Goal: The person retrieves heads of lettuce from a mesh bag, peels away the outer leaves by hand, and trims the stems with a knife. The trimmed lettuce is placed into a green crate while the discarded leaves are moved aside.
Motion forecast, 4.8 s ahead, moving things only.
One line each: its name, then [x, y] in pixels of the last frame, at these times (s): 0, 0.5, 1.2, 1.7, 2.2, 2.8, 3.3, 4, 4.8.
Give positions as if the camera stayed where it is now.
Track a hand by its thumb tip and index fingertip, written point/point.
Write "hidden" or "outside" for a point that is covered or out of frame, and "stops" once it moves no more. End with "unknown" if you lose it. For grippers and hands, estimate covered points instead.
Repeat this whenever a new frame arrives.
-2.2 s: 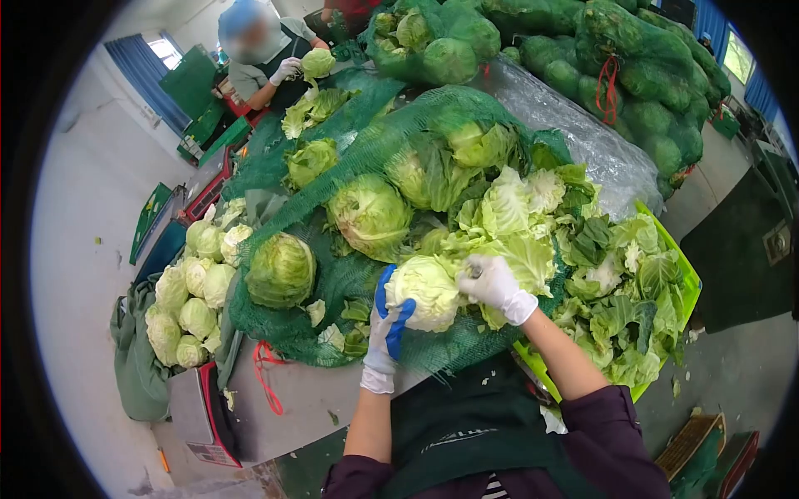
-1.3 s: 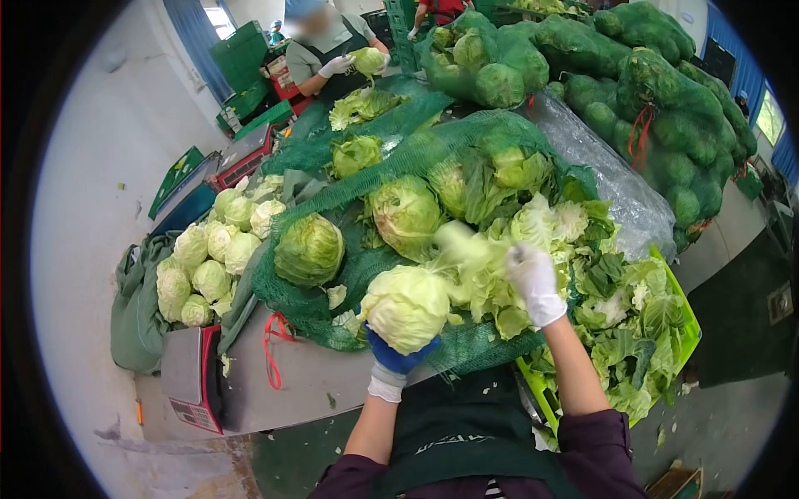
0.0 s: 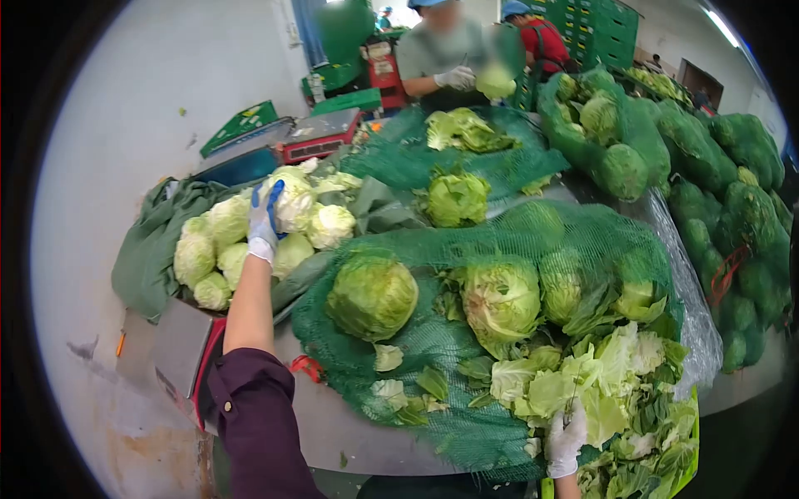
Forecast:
pale peeled lettuce head: [290, 200] [269, 229] stops
large lettuce head: [501, 303] [501, 303] [499, 331] [447, 359] [573, 400] [591, 381] [578, 376] [538, 384] [523, 368]
trimming knife: [569, 404] [566, 408] [562, 399] [505, 360] [613, 417] hidden hidden [573, 417] hidden
left hand: [278, 184]/[269, 183] [347, 218]/[348, 199] [532, 352]/[540, 305] [412, 377]/[406, 342] [540, 399]/[551, 375] [576, 418]/[592, 383] [616, 423]/[629, 394] [583, 399]/[564, 354] [560, 366]/[538, 337]
right hand: [559, 414]/[575, 398] [554, 420]/[580, 402] [547, 411]/[535, 409] [471, 389]/[502, 346] [570, 435]/[621, 393] [638, 376]/[640, 376] [649, 375]/[648, 372] [568, 431]/[574, 431] [563, 395]/[564, 391]

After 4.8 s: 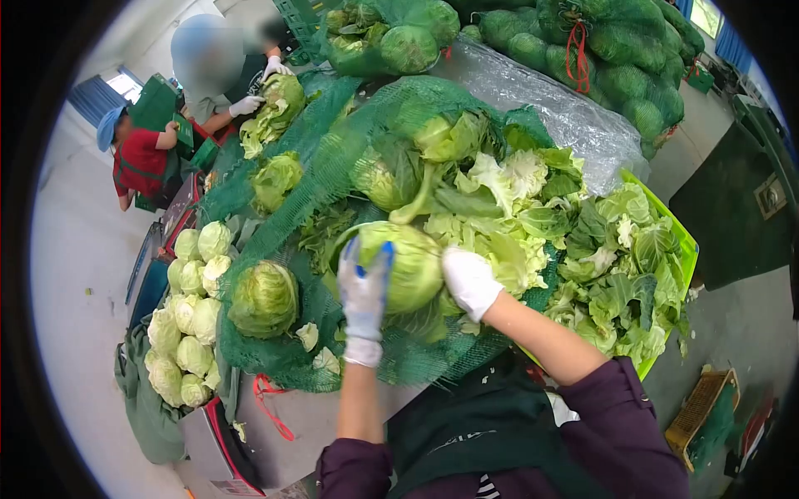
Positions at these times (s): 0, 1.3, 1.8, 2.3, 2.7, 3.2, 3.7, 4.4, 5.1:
large lettuce head: [399, 267] [364, 290] [458, 255] [460, 267] [436, 280] [436, 285] [424, 276] [459, 282] [454, 282]
bunch of green outer leaves: hidden [521, 175] [538, 184] stops
left hand: [387, 247]/[367, 237] [328, 307]/[315, 266] [474, 275]/[435, 221] [469, 297]/[432, 250] [435, 266]/[410, 228] [416, 271]/[402, 251] [397, 297]/[376, 276] [453, 286]/[429, 256] [449, 284]/[429, 255]
right hand: [451, 264]/[450, 261] [568, 173]/[571, 172] [489, 257]/[506, 216] [499, 203]/[507, 209] [482, 260]/[489, 238] [481, 218]/[490, 241] [436, 287]/[460, 250] [490, 241]/[504, 242] [467, 265]/[481, 236]

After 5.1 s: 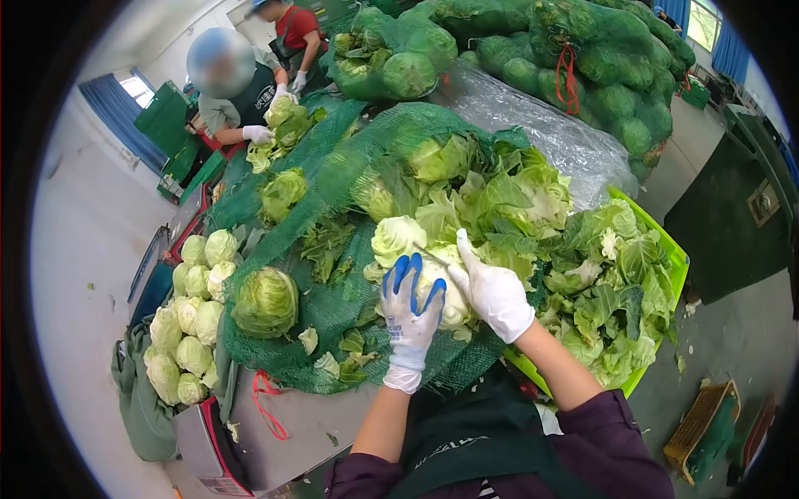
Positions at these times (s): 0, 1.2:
trimming knife: [436, 258] [468, 214]
left hand: [436, 289]/[417, 262] [426, 298]/[399, 268]
right hand: [451, 272]/[466, 247] [476, 234]/[488, 231]

